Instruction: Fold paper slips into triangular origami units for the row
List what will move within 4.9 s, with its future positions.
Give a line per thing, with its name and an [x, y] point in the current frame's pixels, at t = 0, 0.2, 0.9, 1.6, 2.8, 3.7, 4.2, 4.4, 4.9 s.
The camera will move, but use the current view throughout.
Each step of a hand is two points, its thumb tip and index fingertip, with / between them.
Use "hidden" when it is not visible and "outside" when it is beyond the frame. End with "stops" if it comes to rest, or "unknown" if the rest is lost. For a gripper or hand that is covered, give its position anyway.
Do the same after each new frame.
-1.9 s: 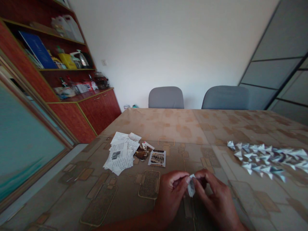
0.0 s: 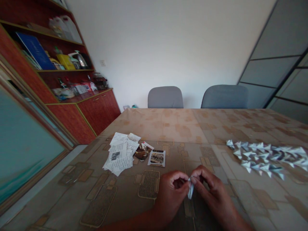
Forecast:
folded printed paper slip: [191, 187] [191, 188] [187, 179] [189, 182] [186, 179] [191, 178] [188, 174] [188, 175] [190, 179]
left hand: [190, 183]/[192, 187] [191, 183]/[192, 187] [189, 176]/[184, 178] [189, 179]/[188, 180] [187, 170]/[183, 175] [193, 179]/[186, 184] [189, 175]/[187, 181] [190, 176]/[187, 180] [191, 180]/[188, 187]
right hand: [192, 177]/[194, 187] [193, 177]/[195, 187] [190, 179]/[190, 183] [189, 179]/[193, 187] [186, 182]/[193, 193] [192, 175]/[197, 185] [194, 173]/[192, 178] [194, 174]/[192, 179] [197, 171]/[202, 185]

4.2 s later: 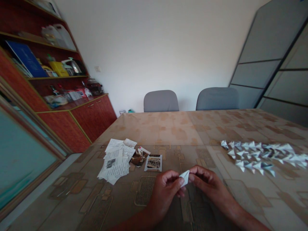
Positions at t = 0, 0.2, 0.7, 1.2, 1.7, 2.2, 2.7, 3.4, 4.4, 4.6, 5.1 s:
folded printed paper slip: [184, 178] [184, 178] [186, 183] [187, 187] [187, 177] [183, 179] [184, 176] stops
left hand: [185, 178]/[184, 184] [186, 179]/[184, 184] [187, 183]/[185, 191] [188, 185]/[186, 193] [184, 181]/[183, 179] [183, 174]/[183, 179] [183, 175]/[176, 177] [181, 176]/[177, 173] [180, 174]/[178, 177] [179, 173]/[183, 175] [185, 180]/[183, 181]
right hand: [190, 176]/[189, 181] [189, 177]/[188, 182] [192, 174]/[198, 188] [188, 180]/[192, 184] [194, 173]/[195, 178] [189, 195]/[188, 194] [189, 178]/[188, 178] [190, 181]/[187, 178] [188, 178]/[185, 178] [188, 179]/[185, 178] [189, 178]/[187, 180]

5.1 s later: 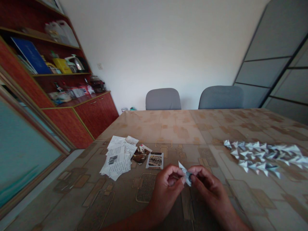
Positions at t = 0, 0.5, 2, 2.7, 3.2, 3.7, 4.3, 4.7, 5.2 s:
folded printed paper slip: [186, 175] [185, 175] [183, 175] [185, 181] [184, 180] [186, 182] [189, 183] stops
left hand: [187, 179]/[185, 180] [184, 178]/[186, 172] [182, 173]/[185, 172] [183, 183]/[188, 180] [182, 183]/[185, 179] [185, 187]/[187, 178] [186, 178]/[188, 176] [193, 190]/[190, 180] [190, 188]/[188, 178]
right hand: [191, 176]/[189, 179] [191, 176]/[187, 177] [192, 182]/[189, 187] [191, 181]/[190, 187] [191, 183]/[187, 183] [192, 182]/[190, 187] [192, 181]/[189, 181] [192, 183]/[189, 185] [193, 185]/[187, 182]

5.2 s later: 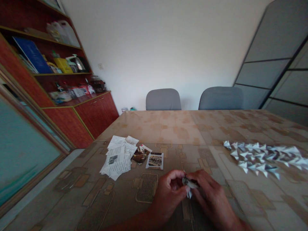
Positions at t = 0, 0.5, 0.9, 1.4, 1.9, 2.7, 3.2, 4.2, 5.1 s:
left hand: [190, 188]/[187, 178] [188, 190]/[188, 178] [190, 188]/[189, 181] [188, 181]/[186, 175] [189, 183]/[188, 178] [188, 182]/[190, 176] [190, 186]/[189, 182] [186, 187]/[188, 188] [187, 185]/[188, 190]
right hand: [193, 185]/[187, 182] [194, 186]/[190, 186] [194, 188]/[190, 186] [195, 180]/[189, 178] [191, 182]/[189, 182] [191, 178]/[191, 183] [191, 181]/[189, 182] [190, 186]/[184, 183] [188, 184]/[187, 185]

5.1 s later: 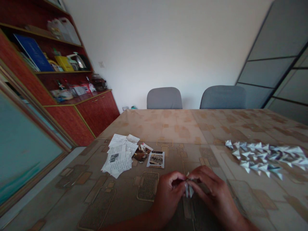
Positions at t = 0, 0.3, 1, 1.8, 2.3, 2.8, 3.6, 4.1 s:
left hand: [188, 184]/[189, 189] [189, 183]/[190, 192] [187, 176]/[186, 183] [189, 182]/[188, 186] [189, 179]/[188, 187] [188, 180]/[188, 188] [188, 181]/[188, 189] [187, 183]/[189, 189]
right hand: [189, 183]/[189, 184] [191, 181]/[192, 189] [191, 178]/[189, 182] [190, 178]/[192, 185] [190, 178]/[190, 184] [191, 177]/[190, 182] [191, 177]/[190, 181] [189, 179]/[189, 183]

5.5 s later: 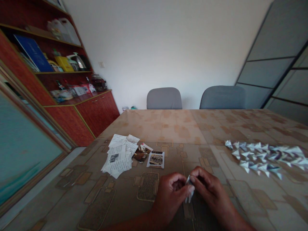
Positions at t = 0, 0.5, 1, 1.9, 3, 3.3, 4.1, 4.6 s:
folded printed paper slip: [190, 189] [189, 190] [188, 189] [187, 181] [187, 179] [188, 183] [186, 178] [186, 176]
left hand: [192, 187]/[190, 189] [189, 188]/[188, 188] [189, 186]/[187, 186] [185, 181]/[184, 181] [187, 179]/[182, 176] [189, 182]/[185, 185] [185, 176]/[184, 177] [186, 173]/[185, 177]
right hand: [190, 177]/[194, 187] [190, 180]/[193, 190] [190, 181]/[192, 186] [190, 178]/[189, 181] [189, 178]/[192, 178] [189, 179]/[191, 182] [189, 178]/[192, 183] [191, 175]/[193, 183]

